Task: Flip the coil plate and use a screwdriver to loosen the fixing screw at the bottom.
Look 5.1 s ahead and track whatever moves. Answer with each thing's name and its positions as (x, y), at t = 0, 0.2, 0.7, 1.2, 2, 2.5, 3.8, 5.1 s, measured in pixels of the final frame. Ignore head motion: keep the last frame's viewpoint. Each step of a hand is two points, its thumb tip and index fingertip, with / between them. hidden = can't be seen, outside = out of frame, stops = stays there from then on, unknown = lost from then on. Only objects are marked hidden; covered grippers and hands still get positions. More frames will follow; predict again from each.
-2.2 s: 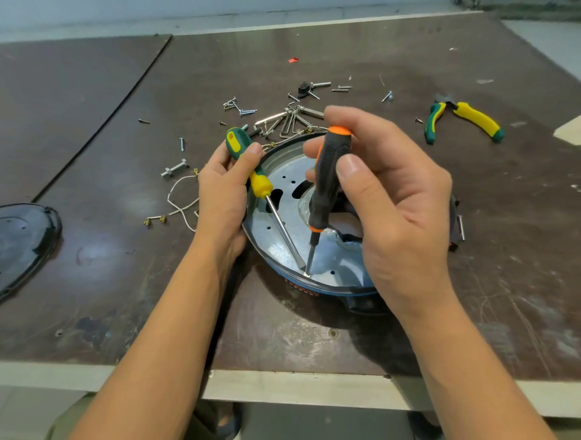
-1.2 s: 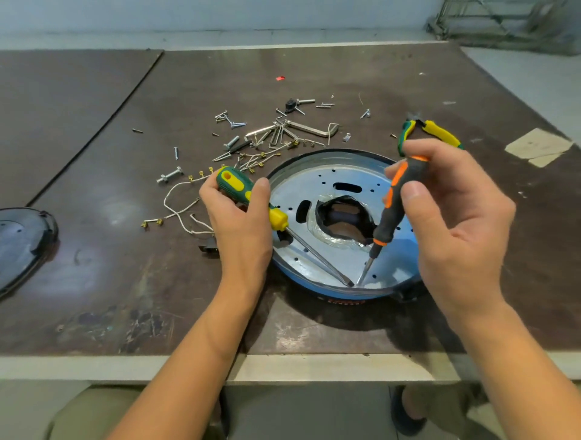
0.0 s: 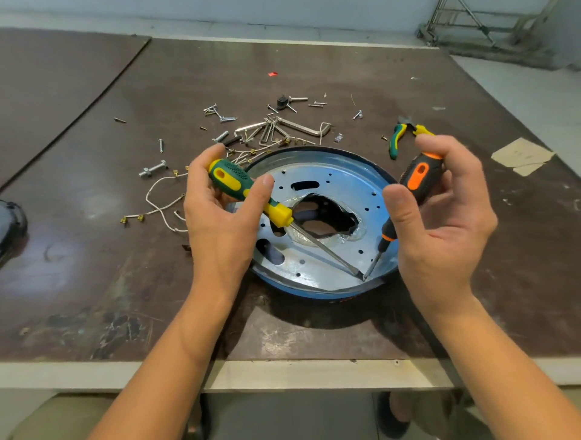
round blue metal coil plate base: (318, 220) (319, 219) (316, 211) (321, 197) stops
green and yellow screwdriver: (281, 216) (281, 216) (279, 210) (284, 197) stops
black and orange screwdriver: (399, 213) (402, 213) (392, 193) (390, 178) stops
left hand: (268, 174)/(228, 146) (267, 173)/(229, 146) (262, 169)/(228, 152) (268, 159)/(235, 145) stops
right hand: (395, 179)/(419, 144) (419, 179)/(432, 135) (408, 158)/(411, 121) (384, 148)/(406, 105) (394, 141)/(404, 109) (390, 144)/(405, 114) (391, 146)/(404, 113) (403, 146)/(403, 115)

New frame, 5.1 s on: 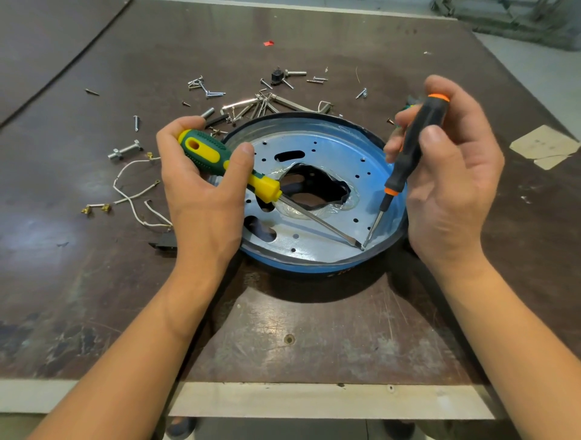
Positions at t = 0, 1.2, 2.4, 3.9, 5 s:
black and orange screwdriver: (401, 170) (396, 169) (402, 176) (413, 174) (392, 168)
right hand: (415, 133)/(417, 93) (408, 131)/(417, 90) (409, 129)/(437, 83) (448, 120)/(455, 106) (401, 134)/(402, 88)

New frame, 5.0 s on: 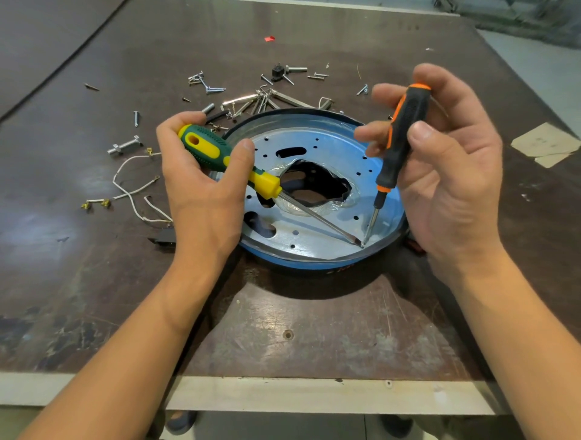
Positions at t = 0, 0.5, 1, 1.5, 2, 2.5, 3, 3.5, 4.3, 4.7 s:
right hand: (402, 130)/(403, 84) (414, 104)/(402, 85) (396, 113)/(405, 86) (402, 111)/(416, 85) (405, 111)/(406, 82) (413, 115)/(407, 81) (418, 111)/(415, 85) (430, 109)/(421, 87) (430, 121)/(416, 85) (427, 122)/(414, 86)

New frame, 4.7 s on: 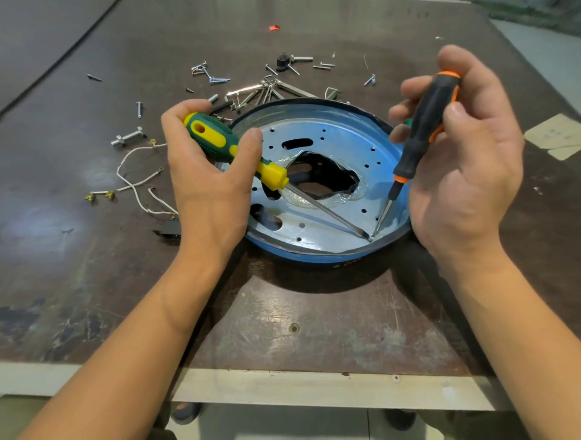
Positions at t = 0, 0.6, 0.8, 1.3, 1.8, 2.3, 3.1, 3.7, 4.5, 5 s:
round blue metal coil plate base: (319, 180) (319, 180) (318, 180) (318, 181) (319, 182) (318, 182) (318, 182) (318, 183) (317, 187) (308, 190)
black and orange screwdriver: (411, 155) (412, 154) (414, 154) (414, 156) (412, 154) (410, 156) (413, 155) (413, 155) (527, 85) (376, 205)
long silver screw: (371, 239) (371, 239) (370, 239) (370, 240) (370, 240) (371, 239) (370, 240) (371, 239) (371, 240) (357, 243)
right hand: (441, 110)/(428, 72) (416, 101)/(418, 69) (446, 112)/(425, 77) (436, 106)/(431, 78) (428, 98)/(420, 72) (409, 106)/(420, 73) (419, 98)/(423, 72) (423, 103)/(424, 70) outside/(496, 9) (349, 239)/(398, 217)

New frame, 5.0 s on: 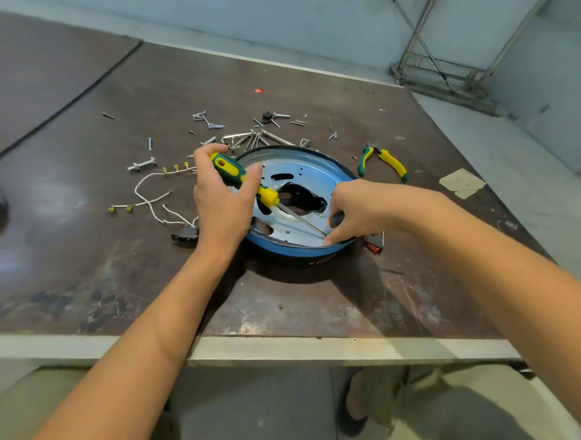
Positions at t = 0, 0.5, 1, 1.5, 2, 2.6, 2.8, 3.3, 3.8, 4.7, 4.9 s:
round blue metal coil plate base: (298, 201) (293, 203) (293, 204) (291, 205) (297, 202) (297, 202) (297, 203) (297, 212) stops
green and yellow screwdriver: (270, 197) (269, 200) (246, 204) (248, 205) (251, 207) (253, 207) (258, 209) (253, 207) (240, 199) (219, 187) (220, 188)
black and orange screwdriver: (338, 219) (340, 213) (399, 212) (421, 212) (442, 228) (393, 218) (390, 207) (390, 225) (390, 179) (297, 213) (300, 215)
long silver screw: (326, 241) (335, 241) (345, 229) (356, 215) (367, 200) stops
left hand: (257, 163)/(229, 149) (256, 165)/(224, 148) (217, 162)/(196, 157) (220, 166)/(197, 159) (225, 168)/(201, 160) (228, 168)/(204, 160) (233, 169)/(209, 162) (228, 160)/(207, 151) (223, 144)/(203, 130) (208, 121)/(181, 106) (209, 122)/(183, 106)
right hand: (320, 244)/(352, 226) (336, 230)/(355, 225) (383, 217)/(394, 227) (403, 209)/(408, 214) (426, 227)/(433, 218) (378, 216)/(376, 212) (372, 195)/(369, 208) (355, 207)/(350, 188) (360, 118)/(368, 154) (297, 171)/(299, 178) (304, 171)/(303, 180)

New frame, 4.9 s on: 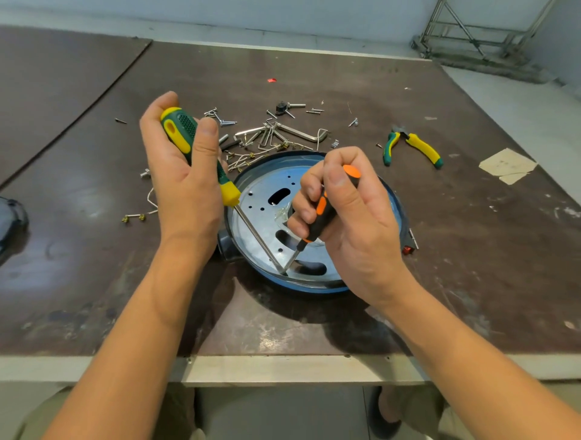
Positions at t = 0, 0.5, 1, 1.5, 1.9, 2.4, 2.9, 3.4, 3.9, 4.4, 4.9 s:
green and yellow screwdriver: (229, 193) (222, 192) (225, 192) (211, 187) (223, 191) (222, 192) (220, 194) (221, 195) (223, 196) (228, 200) (222, 198)
black and orange screwdriver: (318, 223) (312, 225) (310, 224) (301, 220) (292, 225) (290, 224) (294, 224) (289, 218) (293, 220) (297, 222) (302, 216)
left hand: (209, 121)/(181, 105) (203, 116)/(172, 103) (204, 116)/(153, 83) (186, 119)/(141, 88) (197, 127)/(157, 96) (200, 134)/(161, 104) (196, 138)/(164, 115) (196, 141)/(167, 122) (198, 144)/(173, 127) (209, 151)/(187, 135) (197, 149)/(170, 132)
right hand: (320, 170)/(320, 182) (303, 182)/(309, 186) (306, 186)/(304, 181) (301, 184)/(302, 167) (288, 192)/(295, 166) (275, 202)/(286, 163) (281, 196)/(295, 162) (299, 196)/(297, 156) (303, 191)/(297, 160) (288, 195)/(299, 160) (317, 190)/(312, 148)

